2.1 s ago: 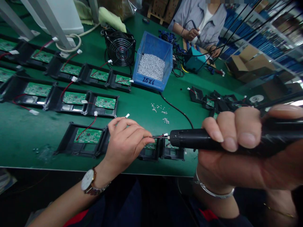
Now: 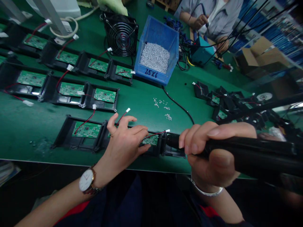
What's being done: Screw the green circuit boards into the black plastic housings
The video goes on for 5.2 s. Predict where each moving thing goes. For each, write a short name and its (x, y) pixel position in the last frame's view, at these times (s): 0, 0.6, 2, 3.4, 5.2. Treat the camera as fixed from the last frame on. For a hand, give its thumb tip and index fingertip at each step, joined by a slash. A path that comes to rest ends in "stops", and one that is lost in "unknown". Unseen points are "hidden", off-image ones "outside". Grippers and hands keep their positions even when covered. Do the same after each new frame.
black electric screwdriver: (237, 150) (253, 141) (268, 132) (258, 138) hidden
black housing with green circuit board: (151, 144) (151, 144) (151, 144) (151, 144) (158, 147)
left hand: (146, 141)/(147, 137) (147, 142)/(148, 138) (161, 129)/(160, 130) (159, 134)/(157, 137) (155, 153)/(155, 135)
right hand: (214, 157)/(217, 136) (277, 150)/(258, 123) unknown

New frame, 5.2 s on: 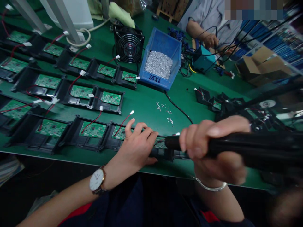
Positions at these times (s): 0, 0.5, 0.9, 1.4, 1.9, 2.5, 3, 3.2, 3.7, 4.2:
black electric screwdriver: hidden (241, 116) (258, 133) (257, 144) (255, 147) (245, 158) (254, 161) (264, 131) (243, 113) (258, 141)
black housing with green circuit board: (182, 153) (182, 153) (182, 153) (182, 153) (182, 153) (182, 153) (182, 153) (193, 146) (199, 151) (199, 151)
black housing with green circuit board: (160, 149) (163, 147) (163, 147) (163, 147) (163, 147) (162, 147) (162, 147) (168, 146) (172, 150) (172, 150)
left hand: (156, 155)/(157, 137) (162, 164)/(159, 132) (166, 139)/(166, 130) (166, 135)/(164, 139) (172, 155)/(168, 131) (158, 159)/(162, 135) (157, 158)/(164, 136) (168, 165)/(169, 135) (167, 155)/(164, 138) (158, 136)/(157, 137)

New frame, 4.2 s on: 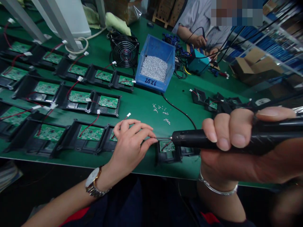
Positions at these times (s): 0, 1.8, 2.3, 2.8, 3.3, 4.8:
black electric screwdriver: (239, 137) hidden (237, 140) (217, 137) (208, 133) (222, 110)
black housing with green circuit board: (113, 141) (125, 142) (146, 143) stops
left hand: (154, 137)/(154, 138) (121, 150)/(131, 122) (146, 142)/(146, 135) (144, 142)/(146, 136) stops

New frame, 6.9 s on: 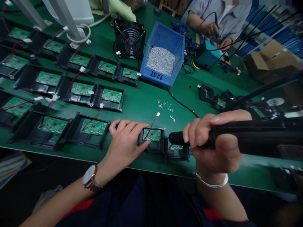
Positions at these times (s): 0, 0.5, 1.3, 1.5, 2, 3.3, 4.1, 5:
black electric screwdriver: (237, 137) (240, 143) (255, 99) (255, 110) (251, 126) (225, 142) (246, 105) outside
black housing with green circuit board: (152, 140) (152, 141) (158, 144) (158, 144) (158, 144) (159, 147) (158, 145) (193, 150)
left hand: (146, 139)/(148, 128) (146, 138)/(148, 127) (161, 142)/(152, 119) (158, 134)/(154, 120) (152, 130)/(153, 130) (155, 141)/(156, 133) (146, 143)/(145, 131) (173, 134)/(171, 125)
right hand: (225, 143)/(220, 127) (227, 154)/(220, 129) (250, 88)/(242, 84) outside/(273, 89) unknown

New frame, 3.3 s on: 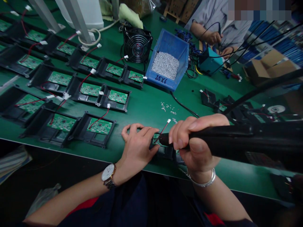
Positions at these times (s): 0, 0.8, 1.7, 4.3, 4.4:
black electric screwdriver: (230, 143) (248, 111) outside (255, 141) (252, 140)
black housing with green circuit board: (161, 148) (160, 146) (192, 153) stops
black housing with green circuit board: (97, 131) (97, 131) (97, 131) (153, 143) (152, 143)
left hand: (158, 142)/(159, 134) (149, 144)/(148, 132) (176, 136)/(174, 127) (148, 145)/(148, 139) (148, 145)/(147, 138)
right hand: (190, 146)/(195, 132) (227, 103)/(227, 103) unknown

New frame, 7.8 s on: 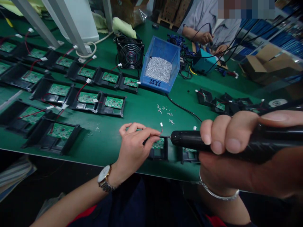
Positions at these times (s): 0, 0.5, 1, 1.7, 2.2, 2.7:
black electric screwdriver: (239, 142) (238, 142) (236, 142) (206, 140) (194, 149) (226, 120)
left hand: (157, 134)/(159, 135) (153, 135)/(154, 139) (153, 137)/(153, 144) (151, 149)/(153, 136) (150, 144)/(154, 135) (151, 147)/(154, 133)

